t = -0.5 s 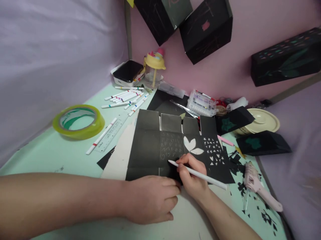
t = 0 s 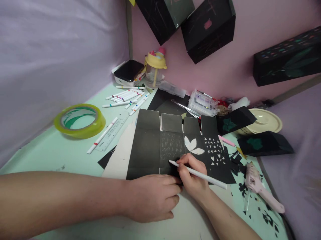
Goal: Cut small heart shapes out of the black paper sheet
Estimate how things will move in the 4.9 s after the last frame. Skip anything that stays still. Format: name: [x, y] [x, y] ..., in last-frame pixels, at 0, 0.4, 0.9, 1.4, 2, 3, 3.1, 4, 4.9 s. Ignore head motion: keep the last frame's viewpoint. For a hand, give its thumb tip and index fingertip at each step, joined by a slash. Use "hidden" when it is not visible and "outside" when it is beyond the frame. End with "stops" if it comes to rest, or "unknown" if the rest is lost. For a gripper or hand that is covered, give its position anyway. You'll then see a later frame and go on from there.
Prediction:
white pen: [198, 174] [196, 173] [197, 174] [199, 173] [198, 172] [199, 173] [200, 173] [208, 174] [206, 173]
right hand: [180, 164]/[180, 170] [179, 164]/[177, 168] [179, 165]/[180, 171] [181, 165]/[182, 172] [181, 164]/[180, 169] [182, 163]/[184, 171] [182, 164]/[183, 171] [189, 160]/[189, 159] [186, 163]/[185, 167]

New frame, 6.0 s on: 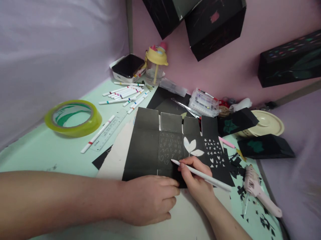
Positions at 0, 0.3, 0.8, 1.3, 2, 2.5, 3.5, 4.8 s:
white pen: [201, 175] [201, 175] [203, 176] [202, 175] [205, 177] [203, 177] [217, 178] [206, 175]
right hand: [182, 164]/[181, 168] [183, 164]/[180, 168] [183, 166]/[182, 173] [183, 164]/[180, 168] [185, 165]/[186, 173] [183, 167]/[182, 172] [194, 164]/[195, 172] [187, 163]/[186, 167]

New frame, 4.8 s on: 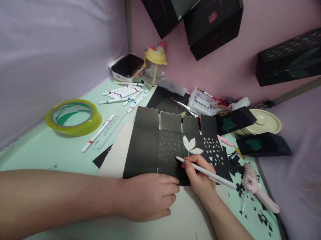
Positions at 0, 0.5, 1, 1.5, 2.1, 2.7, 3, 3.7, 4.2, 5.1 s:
white pen: [205, 172] [207, 173] [205, 173] [209, 174] [208, 175] [216, 174] [212, 170] [210, 169] stops
left hand: [173, 214]/[172, 200] [173, 214]/[172, 201] [173, 214]/[172, 200] [172, 214]/[172, 201] [173, 214]/[172, 201] [172, 213]/[173, 199] [169, 212]/[174, 196] [168, 210]/[179, 194] stops
right hand: [187, 160]/[185, 165] [187, 161]/[186, 167] [187, 161]/[185, 166] [189, 162]/[190, 171] [188, 163]/[188, 170] [196, 159]/[193, 160] [193, 159]/[190, 159] [193, 161]/[190, 165] [193, 161]/[190, 165] [191, 162]/[188, 167]

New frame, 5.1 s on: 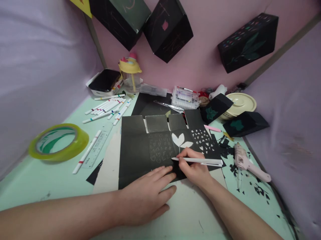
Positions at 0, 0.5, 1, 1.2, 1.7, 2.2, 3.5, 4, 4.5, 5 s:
white pen: [197, 161] [199, 160] [198, 160] [199, 160] [198, 166] [196, 165] [195, 165] [195, 165] [201, 166] [191, 168]
right hand: [181, 157]/[179, 162] [183, 156]/[183, 161] [182, 156]/[181, 160] [182, 157]/[183, 162] [180, 161]/[178, 164] [180, 160]/[177, 164] [179, 161]/[177, 165] [178, 162]/[177, 167] [182, 160]/[178, 160] [174, 163]/[172, 167]

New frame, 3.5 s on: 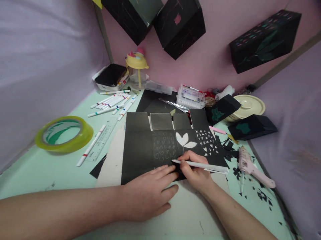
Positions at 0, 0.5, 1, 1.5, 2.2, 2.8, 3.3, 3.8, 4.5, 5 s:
white pen: [200, 165] [199, 165] [206, 167] [196, 168] [196, 168] [194, 168] [201, 166] [207, 161] [210, 163] [209, 165]
right hand: [183, 160]/[180, 165] [182, 161]/[181, 167] [186, 159]/[182, 160] [177, 162]/[175, 166] [178, 162]/[176, 168] [177, 163]/[175, 168] [182, 161]/[179, 164] [187, 157]/[186, 162] [189, 156]/[186, 159] [184, 161]/[180, 161]

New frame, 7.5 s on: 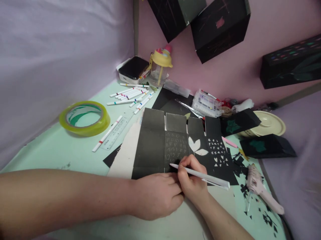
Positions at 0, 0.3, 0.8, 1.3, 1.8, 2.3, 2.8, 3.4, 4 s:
white pen: [200, 175] [200, 175] [198, 176] [199, 175] [209, 160] [209, 158] [211, 157] [228, 168] [217, 147]
black paper sheet with cutouts: [184, 146] [184, 146] [184, 146] [184, 146] [184, 146] [184, 146] [182, 146] [176, 158] [175, 158]
left hand: [177, 204]/[178, 199] [177, 203]/[177, 200] [177, 204]/[177, 200] [176, 204]/[176, 199] [179, 209]/[182, 198] [174, 203]/[186, 203] [172, 153]/[176, 137] [169, 169]/[171, 149] [167, 171]/[174, 147]
right hand: [181, 166]/[184, 173] [180, 167]/[185, 173] [178, 168]/[183, 174] [180, 167]/[184, 175] [194, 152]/[197, 158] [195, 151]/[196, 156] [200, 150]/[201, 153] [227, 164]/[227, 153] [221, 152]/[220, 145]

